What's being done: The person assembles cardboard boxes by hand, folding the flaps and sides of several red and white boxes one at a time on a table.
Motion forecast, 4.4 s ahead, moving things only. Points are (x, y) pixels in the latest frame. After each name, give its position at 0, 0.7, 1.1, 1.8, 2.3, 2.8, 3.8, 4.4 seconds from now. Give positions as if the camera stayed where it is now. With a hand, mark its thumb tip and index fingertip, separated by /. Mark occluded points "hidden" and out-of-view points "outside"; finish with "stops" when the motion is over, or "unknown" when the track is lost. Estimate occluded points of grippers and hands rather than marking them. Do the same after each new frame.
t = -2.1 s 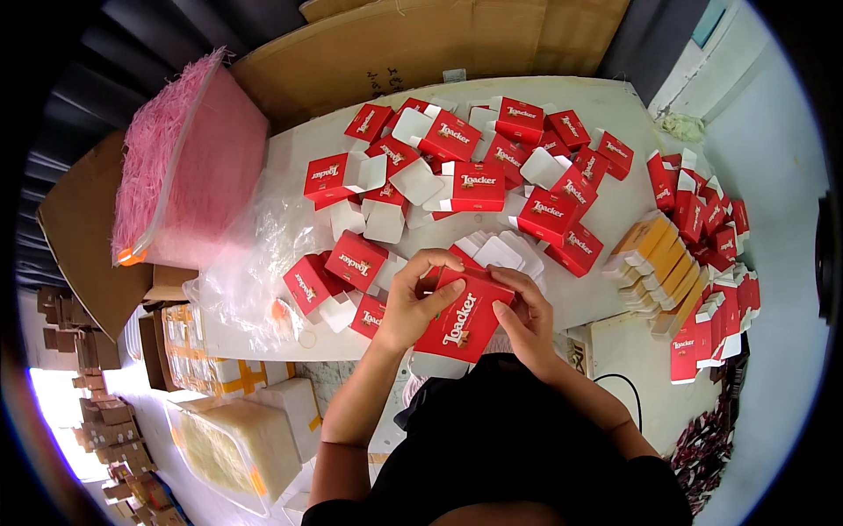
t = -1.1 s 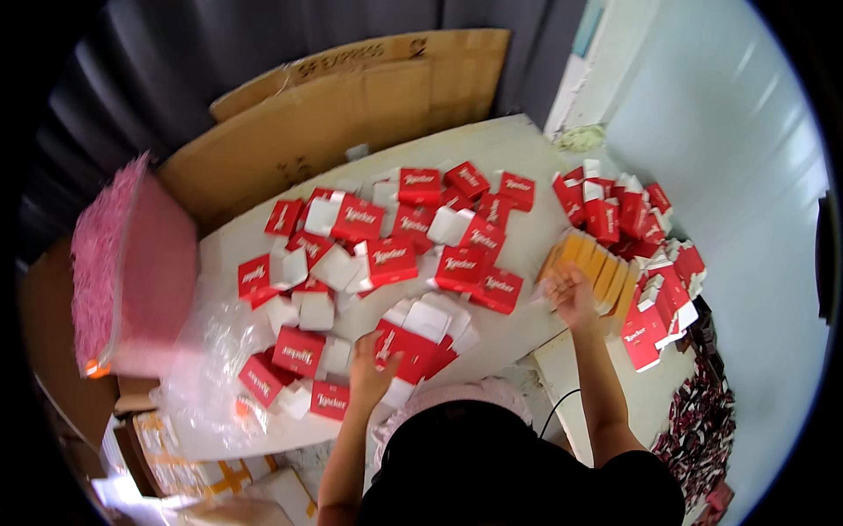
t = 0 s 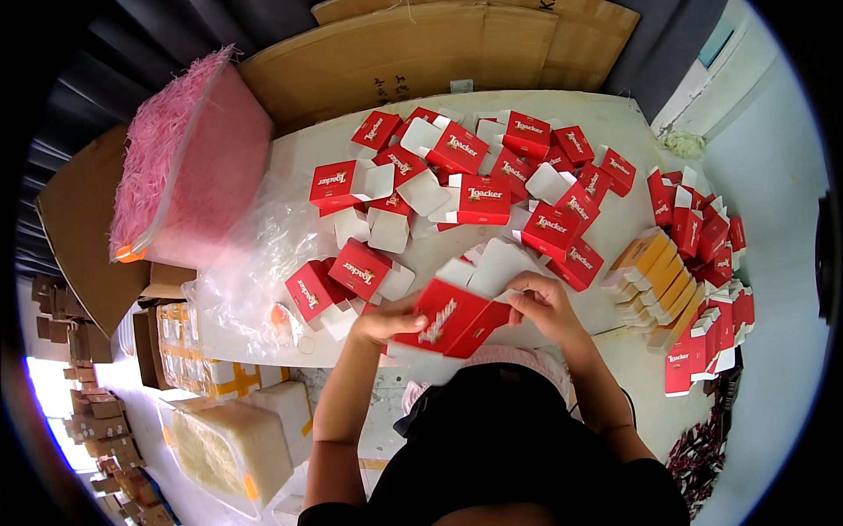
red and white Loacker box: (448, 320) (484, 334) (487, 343) (492, 356) (485, 357) (523, 339) hidden hidden
red and white Loacker box: hidden hidden hidden (465, 273) (465, 273) (465, 273) (481, 296) (469, 293)
left hand: (425, 321)/(451, 295) (469, 326)/(480, 274) (479, 317)/(482, 275) (492, 330)/(500, 274) (485, 320)/(497, 286) (473, 307)/(480, 290) (480, 323)/(446, 271) (469, 303)/(444, 259)
right hand: (509, 297)/(503, 295) (504, 287)/(498, 257) (522, 313)/(489, 282) (524, 307)/(508, 282) (525, 315)/(505, 291) (500, 321)/(488, 289) (515, 295)/(520, 275) (508, 287)/(510, 282)

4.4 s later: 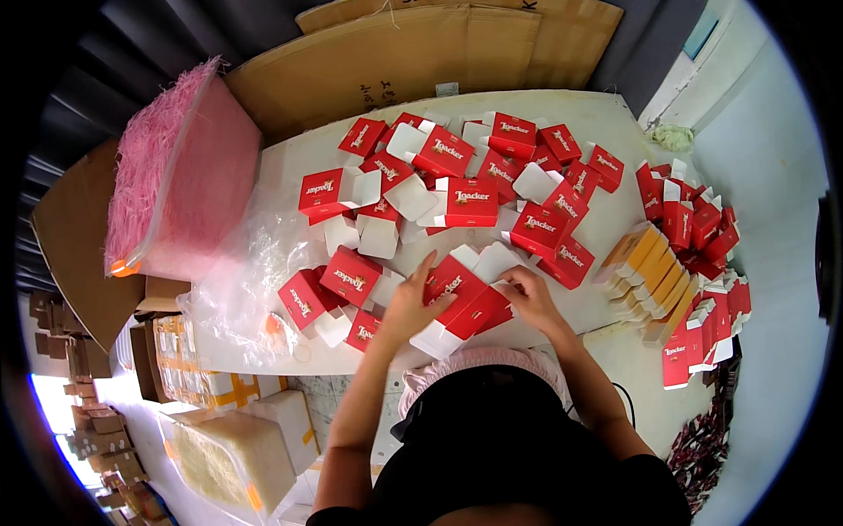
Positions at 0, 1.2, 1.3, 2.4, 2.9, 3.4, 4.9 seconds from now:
red and white Loacker box: (458, 296) (454, 352) (453, 352) (457, 357) (459, 360) (453, 363) (463, 359)
left hand: (459, 306)/(433, 263) (451, 333)/(458, 291) (453, 331)/(458, 289) (463, 339)/(476, 283) (465, 348)/(478, 282) (467, 343)/(483, 287) (456, 326)/(463, 307)
right hand: (498, 288)/(500, 283) (494, 294)/(472, 278) (503, 307)/(470, 279) (512, 321)/(487, 293) (514, 322)/(491, 294) (518, 322)/(493, 298) (489, 339)/(475, 306)

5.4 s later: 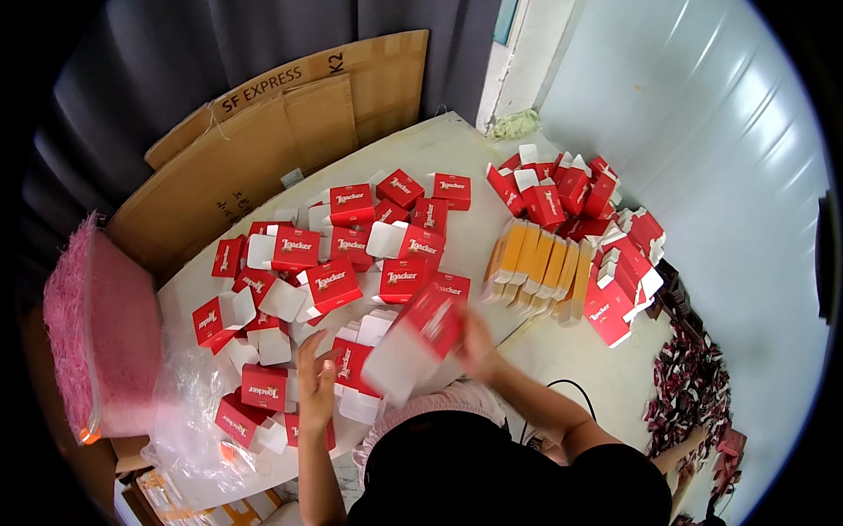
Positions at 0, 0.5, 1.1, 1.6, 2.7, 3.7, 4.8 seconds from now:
red and white Loacker box: (429, 323) (550, 156) stops
red and white Loacker box: (356, 366) (356, 366) (362, 363) (332, 381) (333, 415) (337, 416) (340, 425)
left hand: (329, 359)/(324, 336) (372, 384)/(335, 359) (385, 383)/(331, 359) (323, 386)/(323, 378) (340, 451)/(362, 375) (341, 392)/(310, 346) (348, 397)/(338, 359)
right hand: (465, 301)/(447, 297) (464, 300)/(461, 296) (392, 340)/(394, 312) (388, 329)/(380, 312) (376, 374)/(374, 369) (374, 363)/(348, 348) (377, 376)/(355, 361)

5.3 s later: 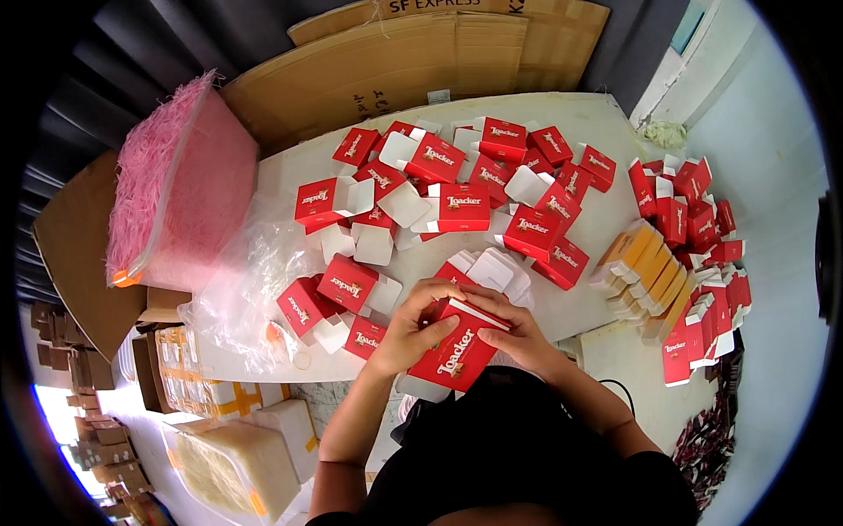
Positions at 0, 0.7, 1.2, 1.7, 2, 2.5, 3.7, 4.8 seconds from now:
red and white Loacker box: (456, 347) (463, 332) (618, 200) (627, 199) stops
red and white Loacker box: (453, 276) (453, 276) (453, 276) (462, 296) (461, 305) (449, 321) (450, 337) (458, 348)
left hand: (454, 321)/(461, 298) (456, 297)/(462, 286) (434, 310)/(421, 282) (466, 328)/(425, 283) (451, 318)/(431, 299) (438, 319)/(431, 314) (431, 347)/(434, 264) (468, 339)/(464, 278)
right hand: (478, 333)/(463, 297) (495, 297)/(473, 286) (599, 250)/(591, 245) (488, 300)/(510, 269) (491, 301)/(506, 266) (483, 322)/(496, 296) (504, 304)/(524, 253) (496, 322)/(477, 291)

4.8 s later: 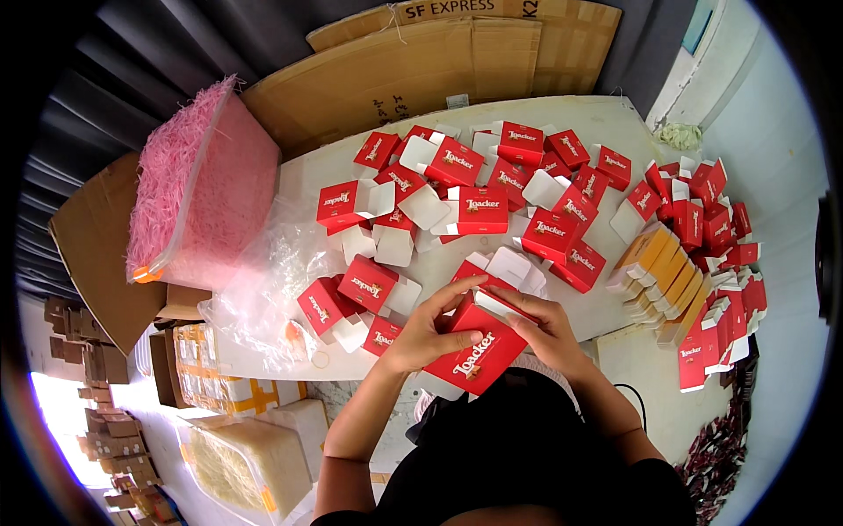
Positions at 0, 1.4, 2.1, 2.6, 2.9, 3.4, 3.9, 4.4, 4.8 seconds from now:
red and white Loacker box: (474, 348) (471, 329) (644, 161) stops
red and white Loacker box: (473, 276) (473, 276) (481, 297) (469, 300) (449, 328) (441, 326) (468, 316) (483, 335) (482, 338)
left hand: (483, 338)/(480, 278) (457, 294)/(461, 281) (468, 326)/(433, 288) (458, 309)/(443, 292) (390, 338)/(451, 288) (425, 342)/(455, 292) (473, 305)/(478, 266) (487, 318)/(492, 267) (486, 325)/(493, 277)
right hand: (510, 321)/(493, 291) (513, 303)/(506, 283) (500, 303)/(510, 277) (513, 290)/(515, 289) (498, 304)/(495, 303) (503, 301)/(495, 301) (529, 268)/(500, 259) (518, 316)/(498, 283) (516, 309)/(499, 284)

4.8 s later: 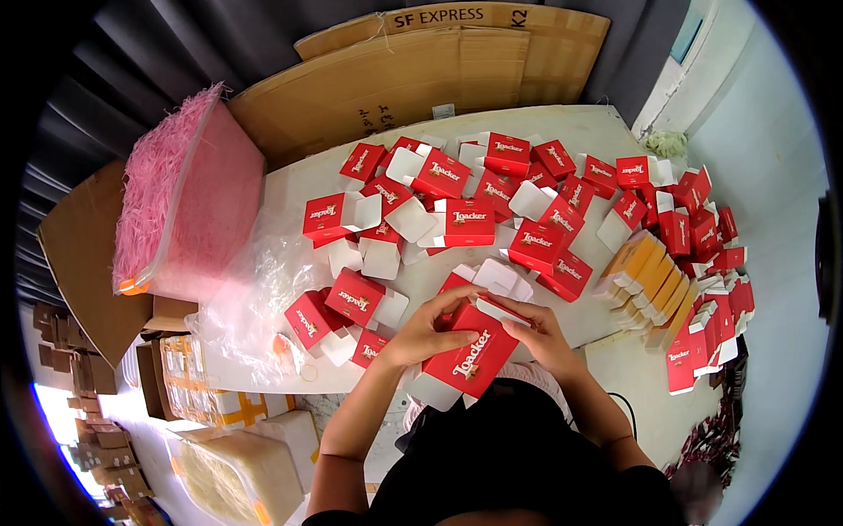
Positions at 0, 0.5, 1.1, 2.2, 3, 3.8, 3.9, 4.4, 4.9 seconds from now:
red and white Loacker box: (472, 351) (468, 352) (467, 346) (570, 159) (565, 191) (495, 267) (490, 273) (500, 261) (605, 210)
left hand: (477, 339)/(482, 291) (471, 336)/(476, 295) (460, 318)/(461, 294) (399, 338)/(395, 327) (430, 288)/(412, 258) (460, 288)/(424, 246) (458, 292)/(422, 250) (459, 305)/(420, 254) (437, 339)/(417, 311)
right hand: (506, 322)/(488, 297) (507, 327)/(488, 302) (493, 333)/(481, 298) (560, 184)/(574, 154) (582, 204)/(582, 161) (548, 248)/(523, 216) (545, 256)/(522, 220) (528, 273)/(537, 231) (575, 277)/(576, 269)

